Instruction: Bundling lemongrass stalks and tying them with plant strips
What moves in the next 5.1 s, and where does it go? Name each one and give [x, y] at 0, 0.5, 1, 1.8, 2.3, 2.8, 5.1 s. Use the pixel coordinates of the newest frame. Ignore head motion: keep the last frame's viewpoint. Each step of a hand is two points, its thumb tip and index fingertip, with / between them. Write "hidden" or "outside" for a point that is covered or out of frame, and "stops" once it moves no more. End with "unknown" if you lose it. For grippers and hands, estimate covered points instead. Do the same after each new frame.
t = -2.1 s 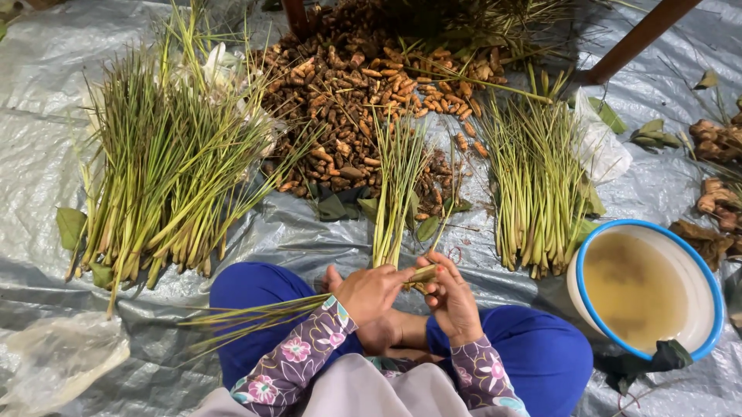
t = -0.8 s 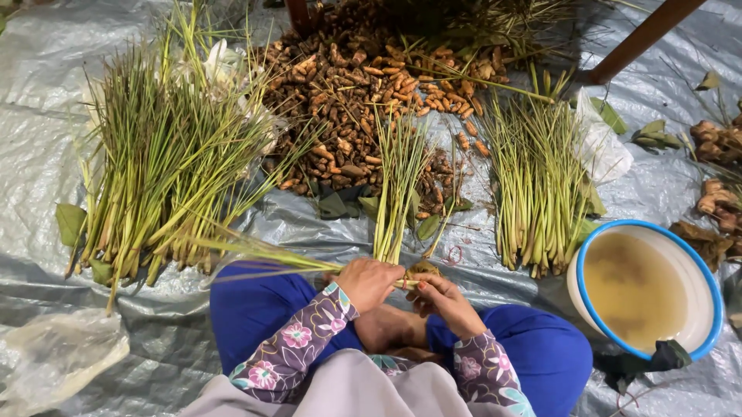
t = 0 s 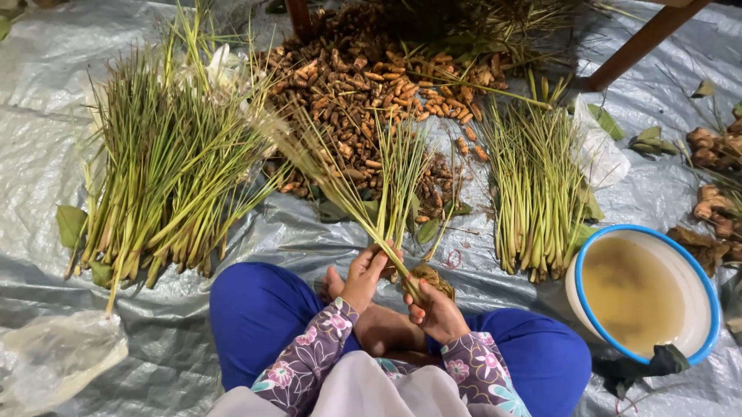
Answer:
lemongrass bundle: [354, 211] [359, 210] [367, 210] [357, 205] [350, 206] [364, 199] outside
left hand: [385, 254]/[392, 242] [386, 244]/[389, 244] [391, 236]/[393, 238] [351, 187]/[359, 180] [351, 182]/[360, 191] [358, 164]/[363, 177] unknown
right hand: [421, 282]/[407, 281] [418, 285]/[404, 285] [421, 283]/[405, 281] [423, 285]/[407, 284] [417, 295]/[405, 285] [431, 302]/[430, 282] outside

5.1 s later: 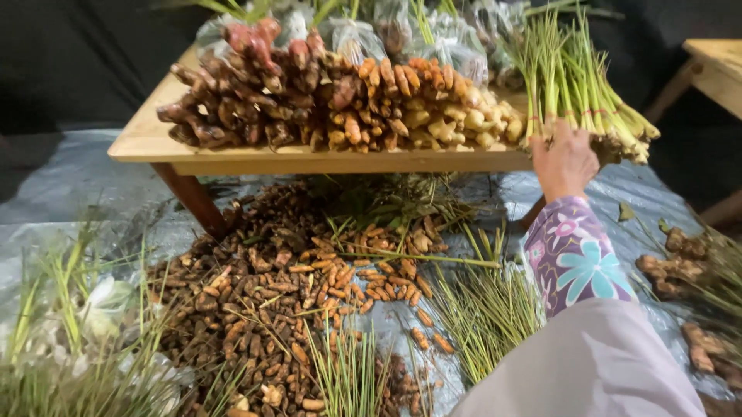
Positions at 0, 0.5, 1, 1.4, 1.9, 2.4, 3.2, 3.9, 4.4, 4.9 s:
right hand: [542, 134]/[555, 129] [530, 217]/[543, 204] outside outside outside outside outside outside outside outside

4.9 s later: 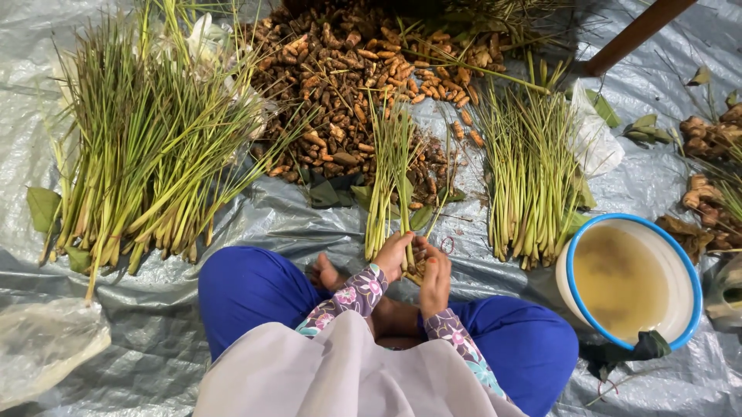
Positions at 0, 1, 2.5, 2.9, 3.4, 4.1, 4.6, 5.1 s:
lemongrass bundle: [405, 199] [427, 187] [283, 323] [368, 283] [372, 276] stops
red rubber band: hidden hidden [447, 248] hidden hidden [438, 263] [433, 259] [411, 269]
left hand: [414, 233]/[415, 236] [436, 235]/[435, 240] [386, 300]/[377, 296] [385, 282]/[377, 286] [388, 269]/[388, 280] [392, 271]/[392, 281] [392, 271]/[391, 282] [393, 265]/[393, 275]
right hand: [430, 261]/[426, 244] [432, 269]/[443, 249] [407, 287]/[402, 280] [435, 268]/[435, 255] [442, 259]/[444, 260] [443, 254]/[446, 251] [446, 252]/[443, 248] [423, 269]/[422, 262]

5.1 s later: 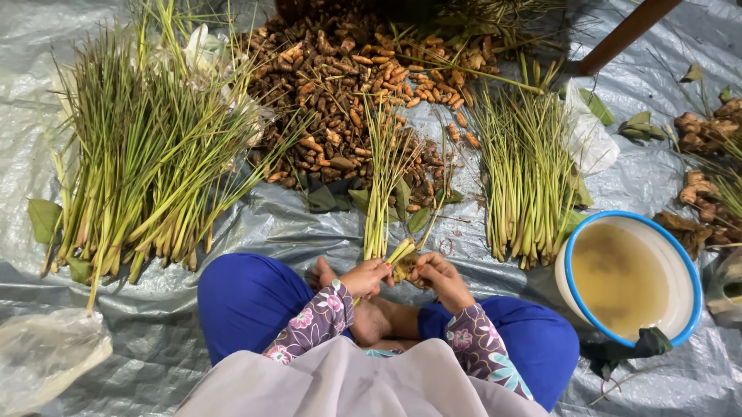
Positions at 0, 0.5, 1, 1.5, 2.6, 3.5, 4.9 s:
red rubber band: [408, 266] [395, 267] [401, 265] [394, 267] [391, 269] [399, 259] [401, 269]
right hand: [420, 266]/[419, 260] [402, 268]/[402, 264] [424, 262]/[424, 257] [402, 268]/[402, 261] [407, 271]/[404, 266] [429, 271]/[427, 246] [406, 268]/[421, 244]

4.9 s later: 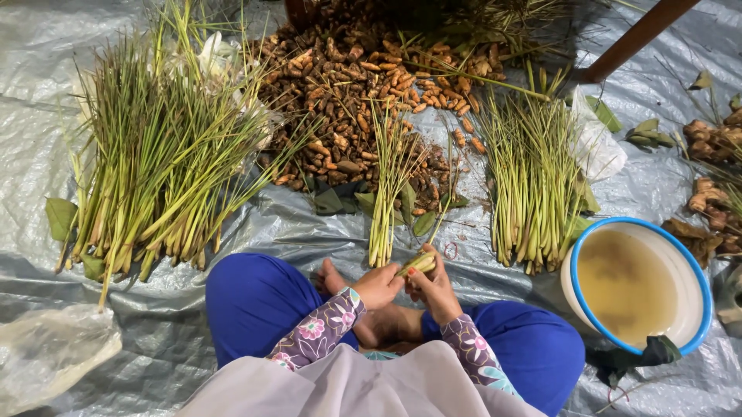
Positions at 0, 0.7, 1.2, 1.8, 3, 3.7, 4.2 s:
lemongrass bundle: [377, 286] [370, 275] [373, 273] [374, 281] [339, 300] [363, 280] [362, 264]
red rubber band: [405, 272] [394, 258] [405, 255] [409, 265] [406, 266] [402, 262] [402, 252]
left hand: [403, 277]/[397, 280] [394, 251]/[397, 247] [400, 252]/[403, 256] [409, 270]/[414, 264] [400, 274]/[401, 260] [399, 264]/[406, 257] [396, 250]/[404, 243]
right hand: [410, 271]/[426, 248] [408, 280]/[410, 284] [445, 262]/[443, 272] [438, 263]/[435, 243] [419, 272]/[443, 249] [403, 280]/[409, 284] [418, 279]/[419, 282]

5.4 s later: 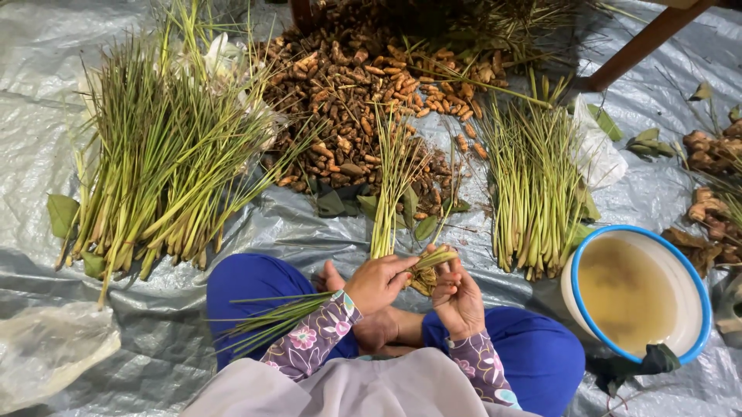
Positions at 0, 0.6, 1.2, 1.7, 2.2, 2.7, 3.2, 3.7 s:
lemongrass bundle: [336, 298] [329, 285] [326, 286] [321, 277] [349, 211] [371, 194] [381, 193] [383, 188]
red rubber band: [417, 265] hidden hidden hidden hidden [414, 262] [413, 257] [406, 240]
left hand: [408, 273]/[421, 258] [401, 283]/[416, 271] [399, 276]/[410, 265] [392, 282]/[389, 282] [396, 256]/[402, 241] [414, 263]/[417, 266] [410, 252]/[417, 249] [410, 241]/[411, 233]
right hand: [455, 265]/[448, 247] [436, 265]/[432, 254] [443, 272]/[460, 257] [436, 274]/[444, 250] [427, 275]/[422, 264] [424, 271]/[412, 267] stops

